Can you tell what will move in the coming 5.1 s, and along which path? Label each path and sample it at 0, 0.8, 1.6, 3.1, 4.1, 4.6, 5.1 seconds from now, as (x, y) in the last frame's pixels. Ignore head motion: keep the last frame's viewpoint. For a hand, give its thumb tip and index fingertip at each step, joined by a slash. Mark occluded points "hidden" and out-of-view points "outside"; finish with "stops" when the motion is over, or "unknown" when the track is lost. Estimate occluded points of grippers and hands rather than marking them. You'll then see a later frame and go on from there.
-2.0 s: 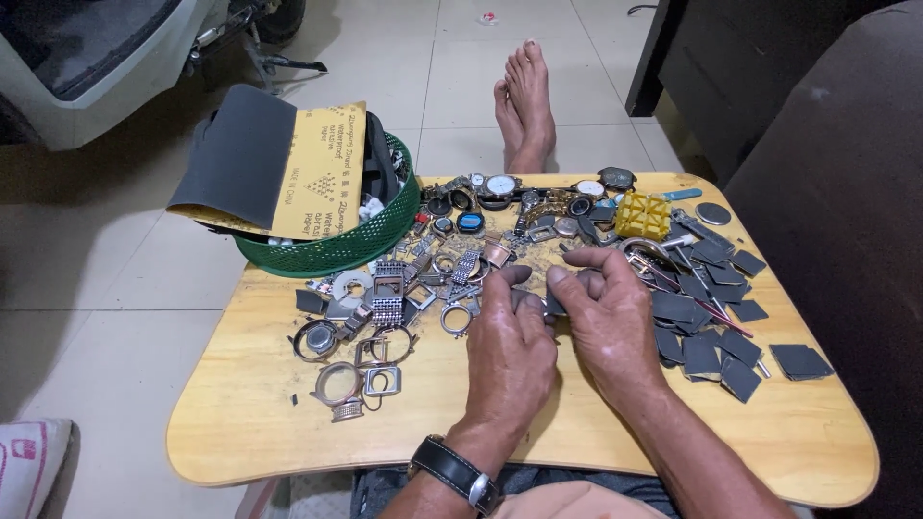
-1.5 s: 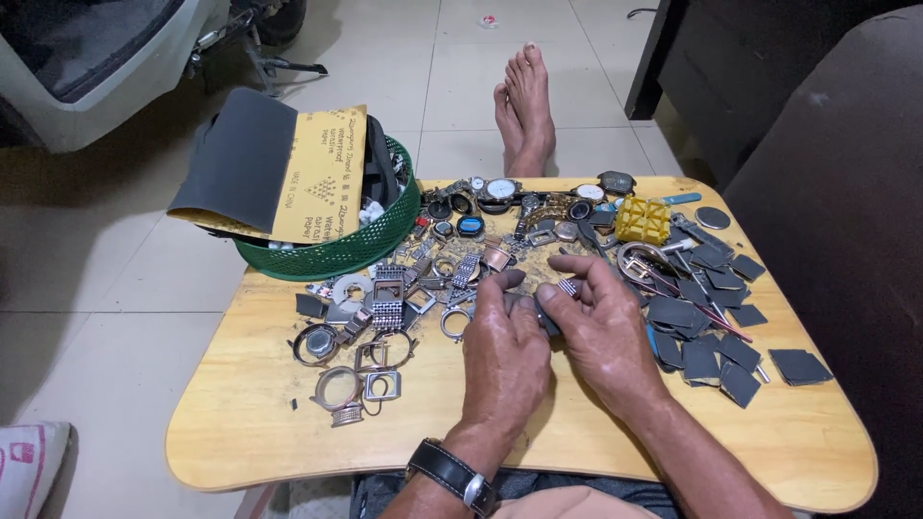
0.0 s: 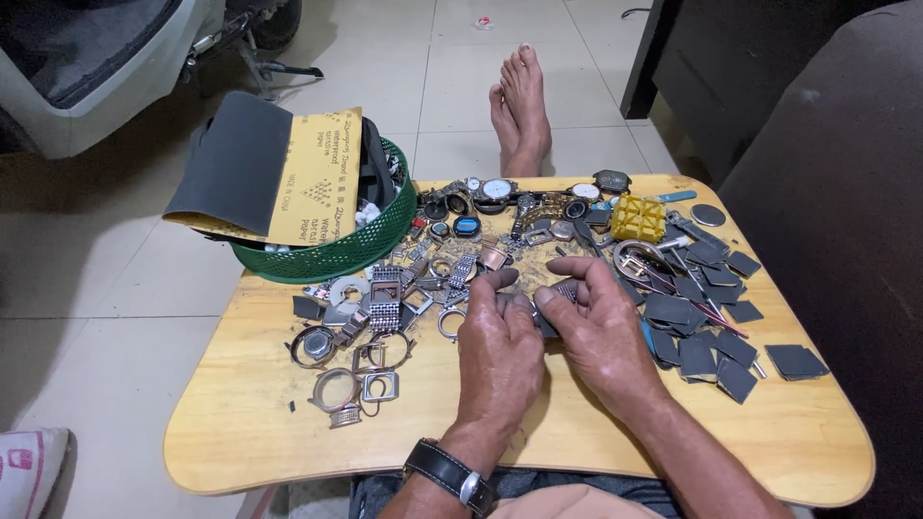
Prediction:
silver metal link watch band: (562, 294) (565, 291) (560, 291) hidden (541, 310) (568, 297) (539, 308)
right hand: (544, 299)/(550, 265) (545, 286)/(553, 267) (545, 287)/(561, 258) (548, 284)/(557, 263) (550, 287)/(555, 268) (541, 298)/(539, 287) (546, 296)/(555, 267)

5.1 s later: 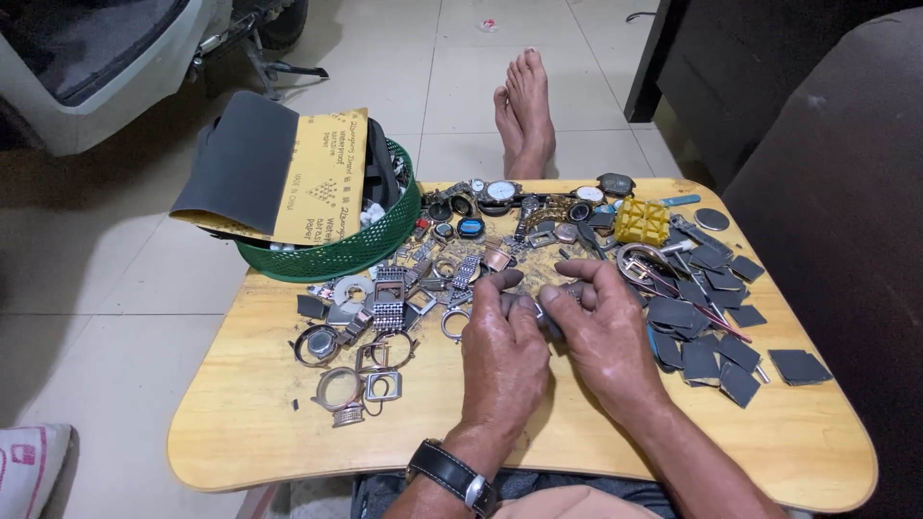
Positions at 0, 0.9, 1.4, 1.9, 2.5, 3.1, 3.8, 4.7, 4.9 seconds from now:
silver metal link watch band: (542, 308) hidden hidden (570, 294) (567, 293) (543, 309) (541, 308) (562, 294) (543, 307)
left hand: (525, 303)/(520, 274) (545, 315)/(551, 296) (538, 312)/(534, 277) (525, 308)/(524, 277) (525, 309)/(521, 275) (526, 307)/(524, 277) (526, 306)/(525, 275) (521, 302)/(521, 275) (527, 306)/(528, 278)

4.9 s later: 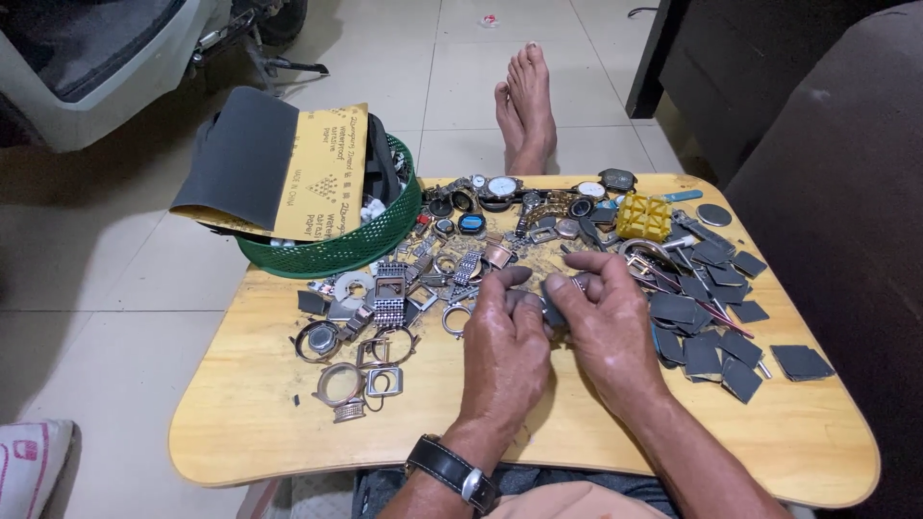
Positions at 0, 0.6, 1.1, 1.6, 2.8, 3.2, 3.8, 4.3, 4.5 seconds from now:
silver metal link watch band: (544, 303) (567, 287) (545, 303) (574, 290) hidden hidden hidden (574, 286) (573, 286)
left hand: (528, 301)/(529, 274) (524, 301)/(527, 273) (530, 302)/(529, 273) (529, 305)/(530, 276) (526, 299)/(545, 305) (522, 296)/(542, 306) (539, 294)/(552, 309) stops

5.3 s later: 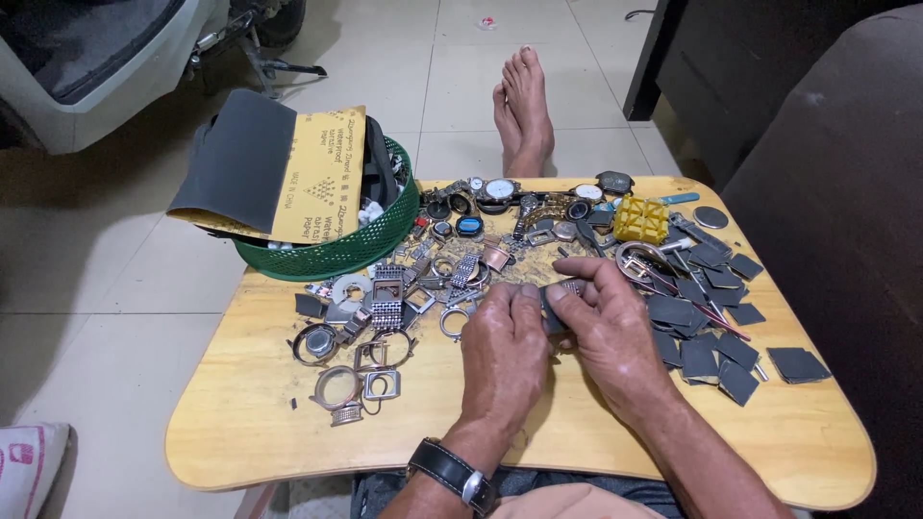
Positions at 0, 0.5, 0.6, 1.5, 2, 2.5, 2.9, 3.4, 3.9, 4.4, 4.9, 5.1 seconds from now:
left hand: (526, 290)/(544, 309) (540, 298)/(549, 320) (539, 295)/(547, 322) (532, 294)/(541, 314) (528, 287)/(545, 314) (533, 289)/(546, 312) (535, 288)/(549, 314) (529, 290)/(546, 312) (545, 296)/(548, 319) (531, 293)/(547, 311) (540, 302)/(560, 312) (530, 295)/(550, 307)
right hand: (553, 290)/(557, 266) (561, 288)/(561, 270) (562, 287)/(560, 271) (555, 295)/(565, 262) (559, 285)/(564, 270) (555, 288)/(553, 270) (561, 283)/(560, 271) (550, 282)/(546, 271) (562, 290)/(562, 271) (565, 281)/(577, 260) stops

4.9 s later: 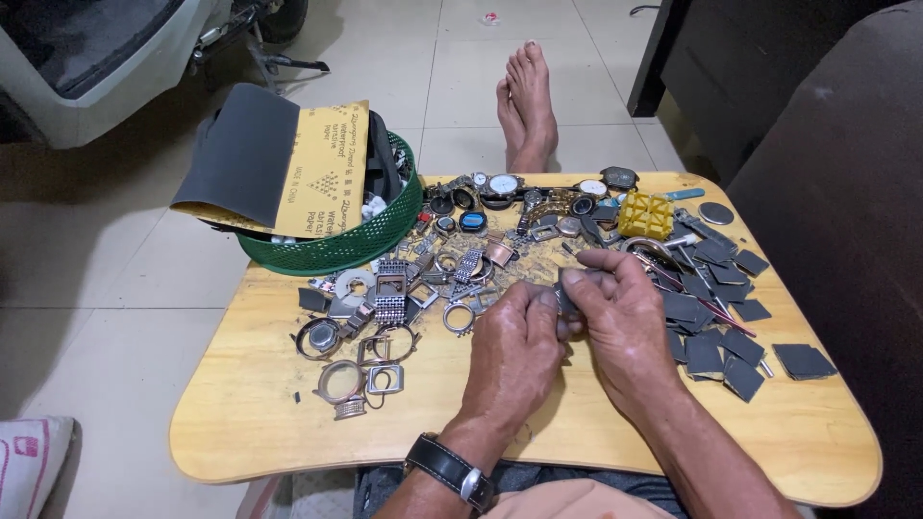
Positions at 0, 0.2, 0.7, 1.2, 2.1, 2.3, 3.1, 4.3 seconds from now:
silver metal link watch band: hidden hidden (570, 282) (551, 296) hidden hidden (554, 296) (559, 296)

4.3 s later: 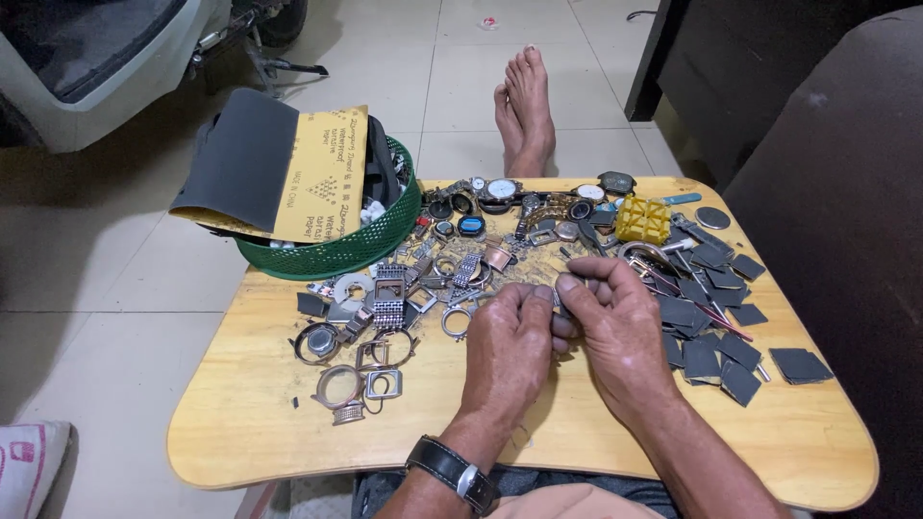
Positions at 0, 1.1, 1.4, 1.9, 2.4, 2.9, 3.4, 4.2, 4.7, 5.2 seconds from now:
silver metal link watch band: (557, 300) (551, 297) (549, 298) (551, 298) (553, 298) (576, 287) (555, 295) (559, 300) (553, 298) (548, 299)
right hand: (563, 278)/(571, 263) (565, 278)/(573, 264) (557, 280)/(572, 261) (572, 274)/(580, 262) (559, 282)/(569, 257) (559, 287)/(570, 259) (575, 272)/(589, 255) (574, 270)/(589, 259) (568, 274)/(585, 258) (557, 278)/(576, 264)

